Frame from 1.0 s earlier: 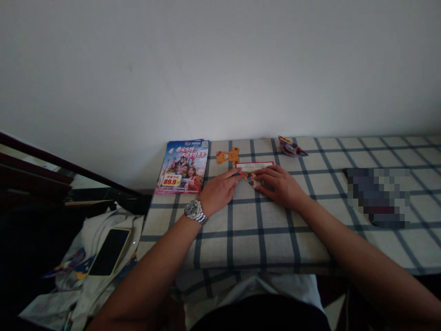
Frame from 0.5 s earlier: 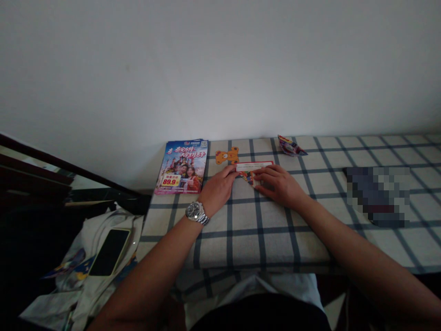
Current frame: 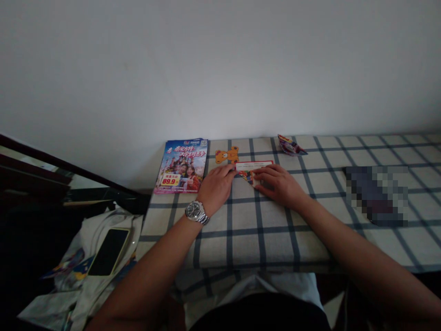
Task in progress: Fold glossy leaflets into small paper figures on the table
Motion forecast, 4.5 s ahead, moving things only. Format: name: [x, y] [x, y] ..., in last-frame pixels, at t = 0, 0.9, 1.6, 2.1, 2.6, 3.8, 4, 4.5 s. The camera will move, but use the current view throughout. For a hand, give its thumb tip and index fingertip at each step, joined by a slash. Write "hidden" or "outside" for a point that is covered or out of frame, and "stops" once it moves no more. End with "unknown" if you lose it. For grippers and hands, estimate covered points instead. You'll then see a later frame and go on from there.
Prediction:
left hand: [231, 179]/[239, 172] [235, 179]/[243, 173] [247, 191]/[252, 181] [249, 195]/[255, 185] [245, 189]/[250, 179] [248, 195]/[254, 180] [249, 192]/[254, 179] [249, 191]/[253, 177]
right hand: [256, 187]/[253, 180] [258, 187]/[252, 180] [260, 186]/[253, 180] [261, 184]/[254, 177] [261, 185]/[254, 178] [259, 185]/[250, 175] [262, 181]/[254, 172] [264, 178]/[260, 177]

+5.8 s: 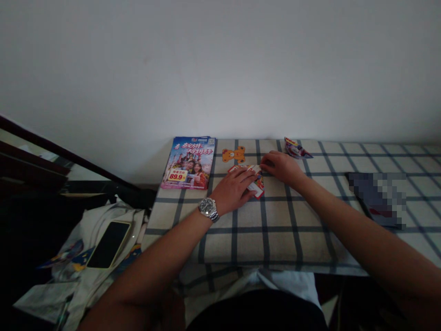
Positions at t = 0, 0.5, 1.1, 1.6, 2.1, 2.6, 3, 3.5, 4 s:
right hand: [262, 166]/[263, 166] [262, 164]/[262, 165] [262, 168]/[264, 167] [262, 164]/[263, 165] [262, 164]/[263, 164] [262, 164]/[263, 165] [263, 164]/[263, 165] [262, 170]/[263, 170] [262, 179]/[262, 174]

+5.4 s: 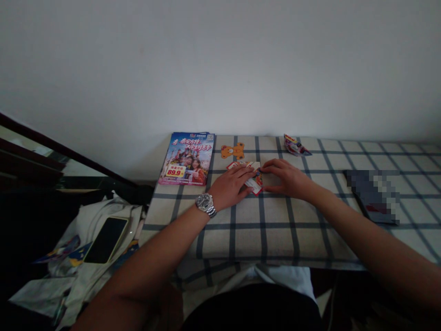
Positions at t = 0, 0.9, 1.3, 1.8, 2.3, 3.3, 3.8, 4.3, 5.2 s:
left hand: [253, 189]/[258, 174] [252, 190]/[258, 174] [252, 190]/[258, 175] [252, 190]/[258, 174] [252, 186]/[255, 174] [253, 190]/[258, 181] [254, 190]/[257, 188] [246, 179]/[250, 168] [246, 179]/[250, 167]
right hand: [265, 188]/[259, 173] [260, 181]/[255, 165] [264, 170]/[256, 164] [264, 170]/[256, 164] [263, 176]/[255, 169] [264, 172]/[259, 168] [260, 175]/[259, 163] [256, 180]/[256, 165] [256, 180]/[258, 169]

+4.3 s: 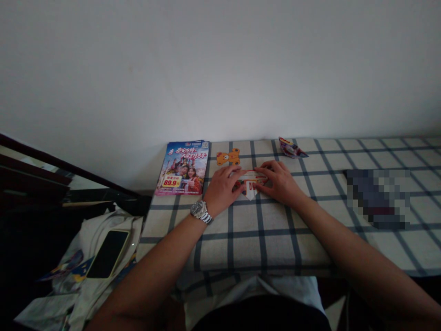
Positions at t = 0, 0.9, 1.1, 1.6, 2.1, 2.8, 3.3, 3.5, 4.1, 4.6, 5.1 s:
left hand: [244, 184]/[247, 173] [244, 185]/[247, 172] [245, 185]/[247, 177] [246, 190]/[248, 182] [245, 190]/[248, 183] [246, 187]/[251, 182] [247, 187]/[249, 180] [246, 185]/[247, 178] [244, 182]/[248, 178] [246, 189]/[252, 183] [241, 184]/[250, 179]
right hand: [255, 185]/[254, 170] [254, 185]/[255, 174] [254, 187]/[253, 173] [257, 191]/[252, 184] [257, 190]/[252, 185] [256, 190]/[251, 184] stops

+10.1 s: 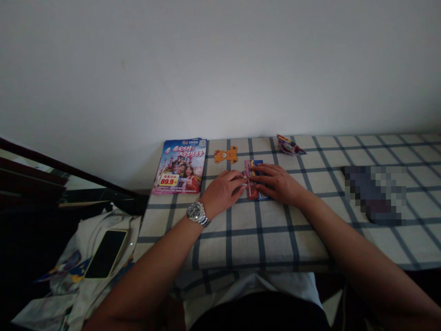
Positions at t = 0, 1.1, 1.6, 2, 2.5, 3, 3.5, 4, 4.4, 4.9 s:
right hand: [257, 187]/[249, 179] [259, 185]/[252, 180] [259, 185]/[253, 180] [260, 179]/[256, 177] [258, 177]/[256, 177] [257, 176]/[256, 177] [257, 176]/[256, 177] [256, 176]/[255, 176] [257, 177]/[255, 177] [258, 181]/[255, 177]

